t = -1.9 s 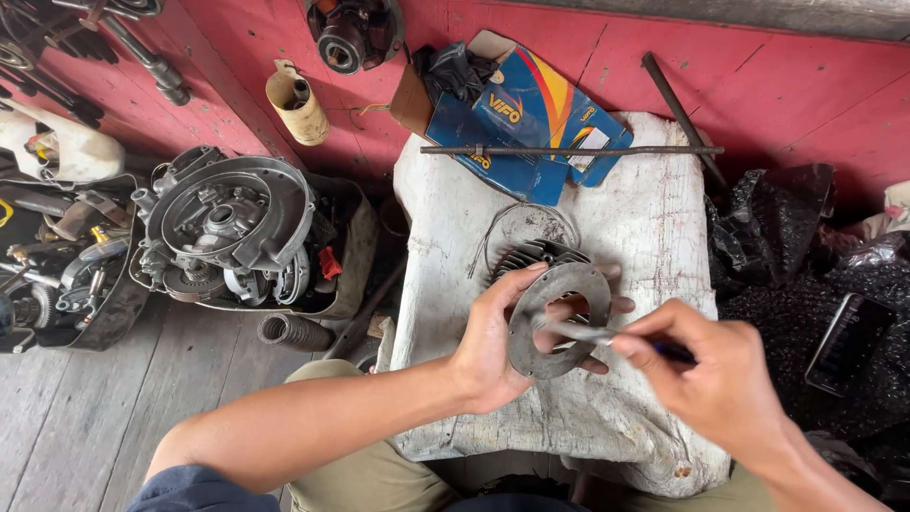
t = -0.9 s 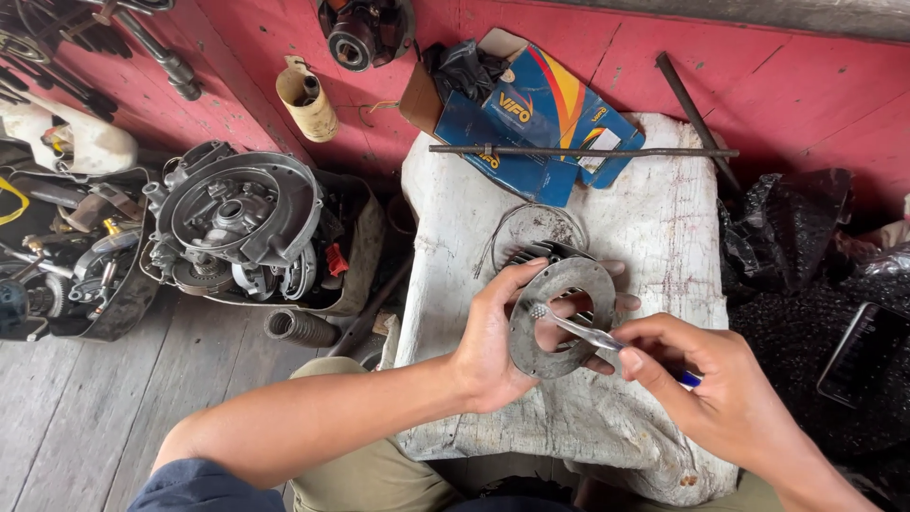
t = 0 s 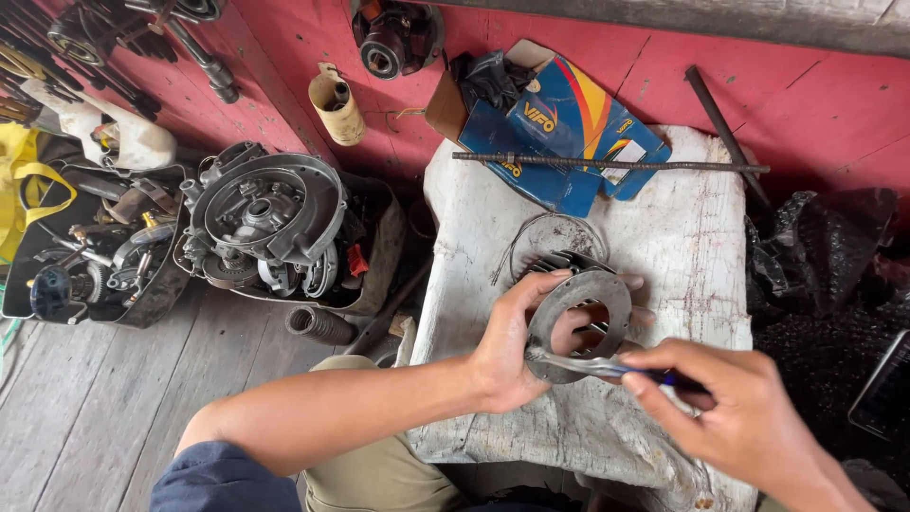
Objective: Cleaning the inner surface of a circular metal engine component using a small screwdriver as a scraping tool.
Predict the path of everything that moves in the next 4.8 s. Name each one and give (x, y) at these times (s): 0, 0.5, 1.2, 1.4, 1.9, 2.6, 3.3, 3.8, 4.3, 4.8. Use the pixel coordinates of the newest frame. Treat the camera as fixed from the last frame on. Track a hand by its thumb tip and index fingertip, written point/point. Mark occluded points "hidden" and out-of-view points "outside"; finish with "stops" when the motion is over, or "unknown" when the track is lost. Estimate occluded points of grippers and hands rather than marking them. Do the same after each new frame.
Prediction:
small blue-handled brush tool: (620, 370) (637, 354) (623, 373) (630, 367) (674, 324) (626, 370) (628, 361) (633, 355) (668, 319) (624, 361)
right hand: (639, 379)/(632, 359) (651, 364)/(648, 350) (639, 376)/(633, 363) (643, 370)/(638, 356) (663, 348)/(657, 335) (639, 369)/(632, 355) (640, 369)/(635, 353) (649, 358)/(644, 344) (657, 344)/(652, 332) (635, 367)/(629, 355)

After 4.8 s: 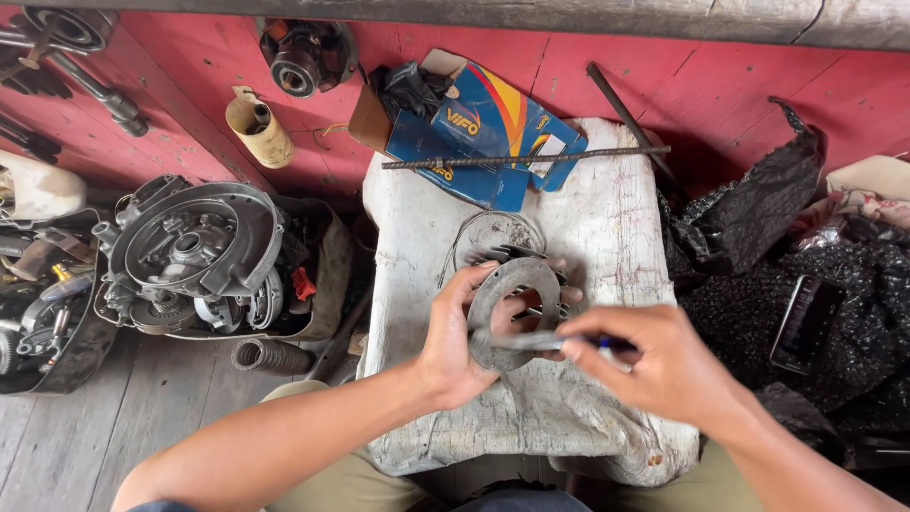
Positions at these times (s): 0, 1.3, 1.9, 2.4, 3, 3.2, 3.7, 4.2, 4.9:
flat gray metal ring: (513, 314) (514, 316) (515, 315) (514, 312) (517, 314) (514, 315) (515, 312) (511, 310) (480, 276)
small blue-handled brush tool: (560, 341) (591, 298) (586, 303) (551, 341) (560, 336) (579, 304) (575, 311) (550, 343) (590, 304)
left hand: (496, 265)/(565, 268) (495, 267)/(567, 268) (496, 265)/(567, 267) (495, 263)/(566, 266) (496, 264)/(566, 266) (494, 264)/(563, 266) (496, 266)/(559, 269) (492, 262)/(560, 260) (441, 226)/(521, 216)
right hand: (570, 345)/(565, 335) (586, 321)/(579, 307) (582, 326)/(574, 310) (567, 346)/(560, 335) (571, 336)/(563, 325) (579, 321)/(574, 317) (573, 330)/(565, 318) (561, 346)/(555, 335) (592, 324)/(587, 311)

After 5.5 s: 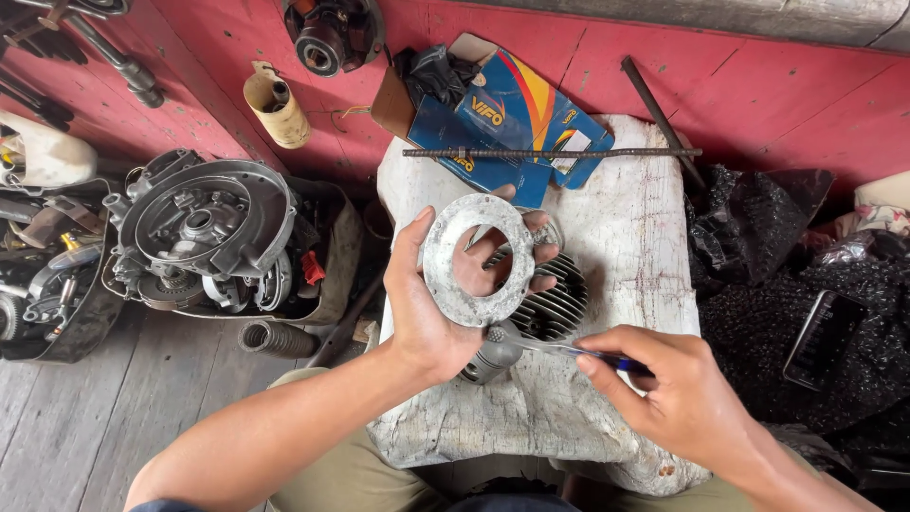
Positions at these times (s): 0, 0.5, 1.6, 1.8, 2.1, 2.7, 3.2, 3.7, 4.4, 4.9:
flat gray metal ring: (478, 260) (481, 266) (512, 292) (530, 313) (540, 326) (523, 307) (502, 290) (487, 283) (483, 282) (510, 307)
small blue-handled brush tool: (573, 353) (599, 320) (559, 358) (576, 337) (596, 322) (622, 294) (609, 297) (599, 311) (563, 356) (571, 349)
left hand: (433, 212)/(509, 205) (435, 219)/(510, 213) (487, 248)/(555, 243) (510, 262)/(581, 265) (527, 272)/(601, 279) (503, 248)/(579, 257) (472, 236)/(543, 235) (452, 233)/(515, 230) (450, 237)/(511, 223) (484, 248)/(550, 250)
right hand: (587, 360)/(582, 344) (600, 337)/(597, 326) (568, 365)/(566, 357) (587, 350)/(582, 333) (605, 334)/(604, 319) (630, 311)/(631, 305) (619, 318)/(620, 310) (607, 331)/(608, 332) (578, 374)/(581, 376) (583, 368)/(582, 358)

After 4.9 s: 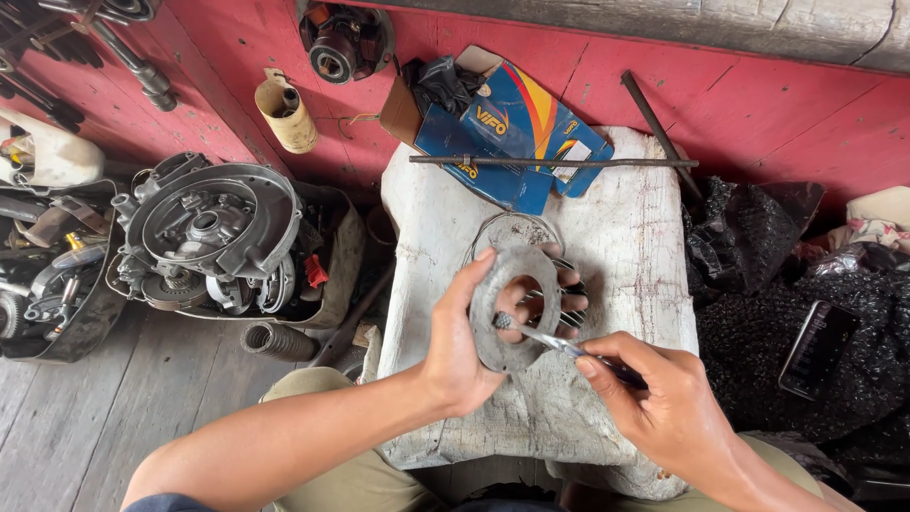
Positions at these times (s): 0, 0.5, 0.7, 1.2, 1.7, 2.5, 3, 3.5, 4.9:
flat gray metal ring: (515, 309) (472, 267) (479, 271) (502, 295) (527, 329) (498, 295) (486, 282) stops
small blue-handled brush tool: (573, 351) (574, 356) (587, 352) (561, 369) (587, 335) (554, 372) (571, 352) (586, 351) (602, 324)
left hand: (490, 251)/(554, 254) (425, 218)/(497, 204) (439, 223)/(502, 213) (474, 246)/(543, 247) (509, 271)/(575, 280) (468, 241)/(544, 242) (450, 230)/(524, 228) (442, 231)/(514, 220) (449, 235)/(521, 225)
right hand: (585, 370)/(583, 361) (587, 370)/(584, 356) (599, 371)/(597, 357) (572, 382)/(571, 371) (595, 352)/(595, 347) (568, 389)/(568, 381) (583, 370)/(582, 360) (595, 368)/(593, 352) (612, 340)/(612, 337)

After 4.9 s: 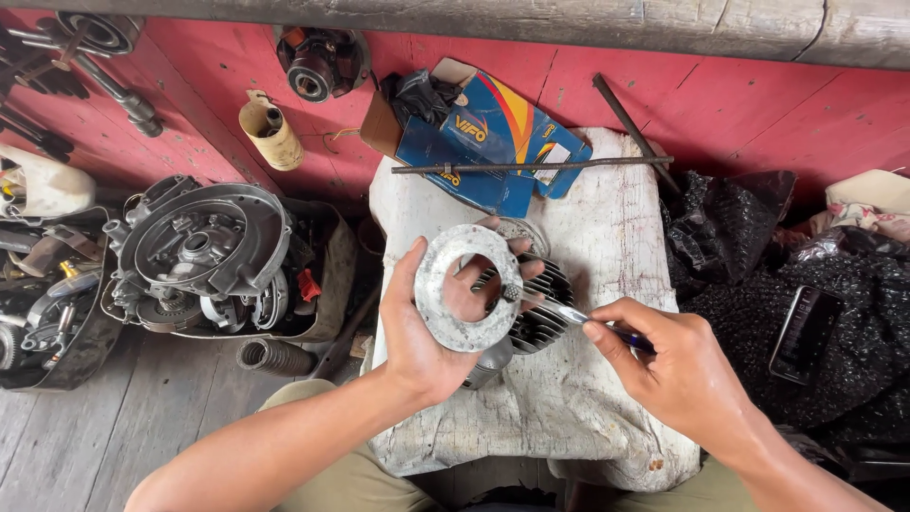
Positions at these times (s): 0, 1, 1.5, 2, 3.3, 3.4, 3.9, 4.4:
flat gray metal ring: (468, 287) (504, 315) (510, 323) (507, 322) (515, 333) (516, 331) (513, 327) (511, 324)
small blue-handled brush tool: (582, 319) (593, 307) (590, 311) (587, 317) (589, 312) (567, 334) (561, 338) (579, 315)
left hand: (425, 241)/(495, 227) (485, 263)/(552, 262) (498, 270)/(563, 276) (491, 268)/(559, 272) (506, 273)/(568, 297) (506, 272)/(567, 294) (505, 269)/(564, 290) (499, 268)/(562, 285)
right hand: (591, 333)/(592, 330) (603, 324)/(605, 314) (600, 326)/(601, 320) (595, 334)/(596, 323) (591, 334)/(590, 321) (578, 349)/(575, 334) (574, 351)/(571, 338) (581, 336)/(581, 328)

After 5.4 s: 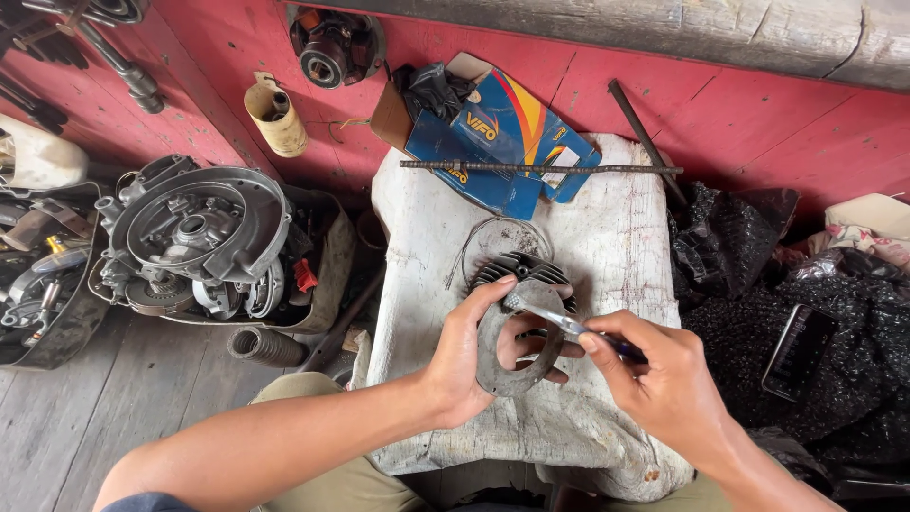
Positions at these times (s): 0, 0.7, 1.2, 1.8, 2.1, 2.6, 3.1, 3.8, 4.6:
small blue-handled brush tool: (577, 329) (559, 346) (576, 330) (564, 348) (570, 336) (563, 347) (548, 360) (548, 360) (553, 367)
right hand: (585, 347)/(583, 337) (570, 362)/(566, 352) (584, 347)/(585, 342) (573, 363)/(572, 355) (580, 354)/(580, 344) (573, 363)/(570, 354) (561, 374)/(559, 363) (560, 376)/(558, 362) (567, 375)/(560, 358)

